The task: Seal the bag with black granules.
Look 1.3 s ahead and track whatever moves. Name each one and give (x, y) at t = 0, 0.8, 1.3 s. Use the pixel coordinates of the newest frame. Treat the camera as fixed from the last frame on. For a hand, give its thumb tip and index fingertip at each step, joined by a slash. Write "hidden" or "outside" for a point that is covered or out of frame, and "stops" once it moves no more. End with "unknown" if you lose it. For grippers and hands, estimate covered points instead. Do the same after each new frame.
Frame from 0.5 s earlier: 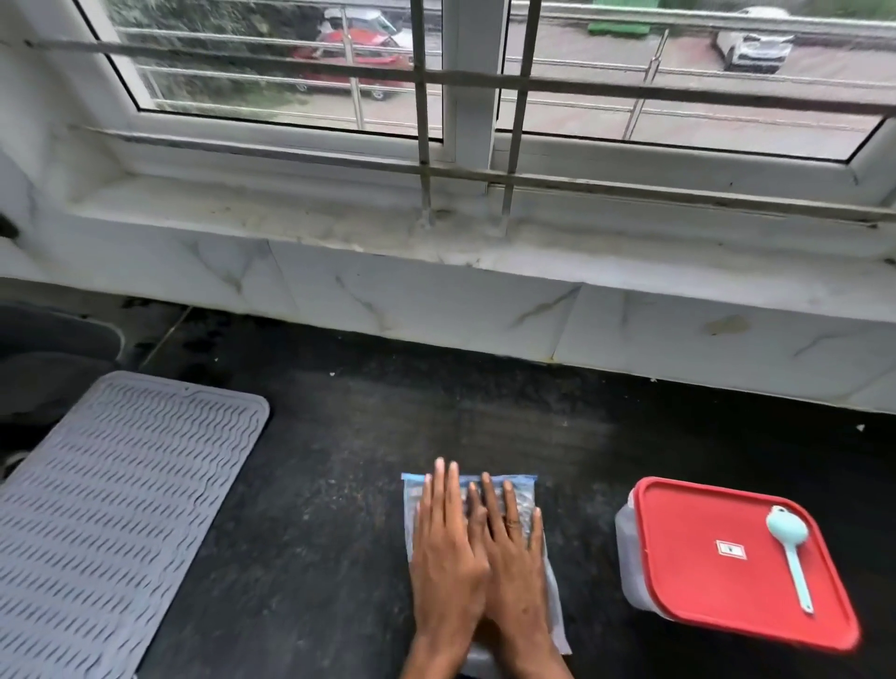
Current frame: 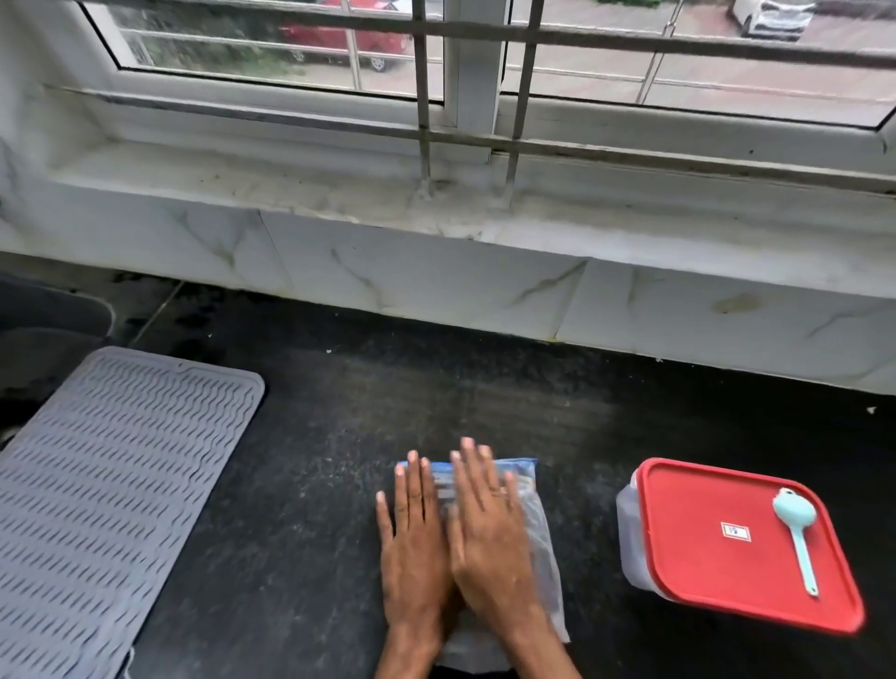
clear zip bag with blue seal: (479, 560) (488, 528) (484, 502)
left hand: (442, 516)/(419, 474) (471, 482)/(465, 436) (474, 499)/(465, 460)
right hand: (455, 509)/(458, 451) (485, 519)/(503, 478) (496, 488)/(513, 446)

